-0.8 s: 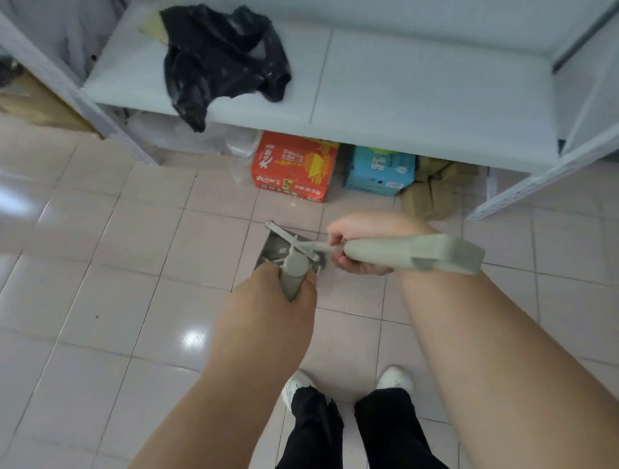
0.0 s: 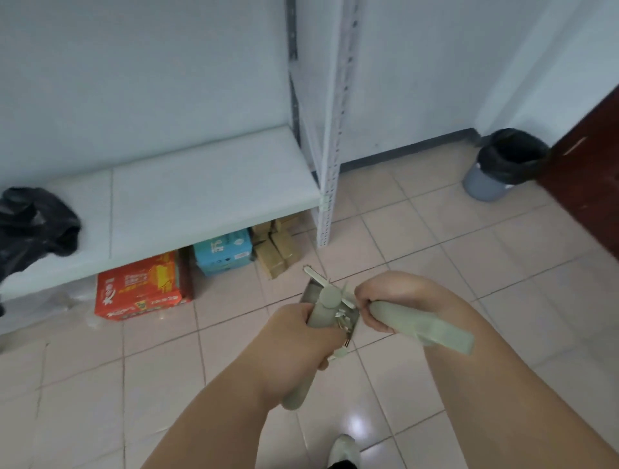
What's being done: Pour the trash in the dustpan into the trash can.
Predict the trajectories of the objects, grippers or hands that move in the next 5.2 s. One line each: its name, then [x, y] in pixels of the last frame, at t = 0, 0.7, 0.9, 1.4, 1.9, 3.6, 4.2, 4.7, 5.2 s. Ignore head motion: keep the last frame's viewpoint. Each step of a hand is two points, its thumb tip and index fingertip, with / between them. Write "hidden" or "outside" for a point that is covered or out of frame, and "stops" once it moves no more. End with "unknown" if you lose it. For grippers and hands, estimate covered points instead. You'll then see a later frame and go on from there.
grey-green long-handled dustpan: [324, 308] [530, 190] [553, 138] outside outside outside outside outside outside
grey-green broom: [377, 310] [578, 234] [602, 193] outside outside outside outside outside outside
pile of paper scraps: [342, 319] [551, 199] [543, 130] outside outside outside hidden hidden hidden
left hand: [339, 335]/[332, 344] [538, 216]/[535, 221] [562, 165]/[548, 173] outside outside outside unknown
right hand: [364, 311]/[368, 311] [557, 231]/[572, 224] [588, 195]/[599, 187] outside outside outside outside outside outside

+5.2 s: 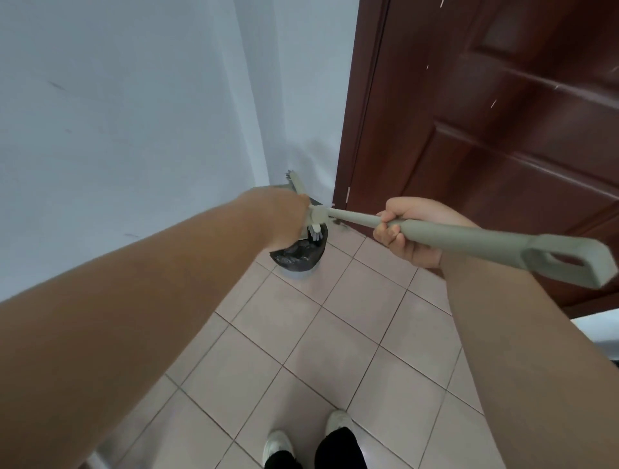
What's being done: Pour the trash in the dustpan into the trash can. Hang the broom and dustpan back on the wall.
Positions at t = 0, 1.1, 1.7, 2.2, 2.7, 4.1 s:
grey-green long-handled dustpan: [311, 215] [145, 132] outside outside outside outside
grey-green broom: [387, 224] [148, 1] outside outside outside outside
left hand: [294, 215]/[293, 210] [116, 54]/[108, 67] outside outside outside outside
right hand: [378, 220]/[379, 221] outside/[139, 21] outside outside outside outside

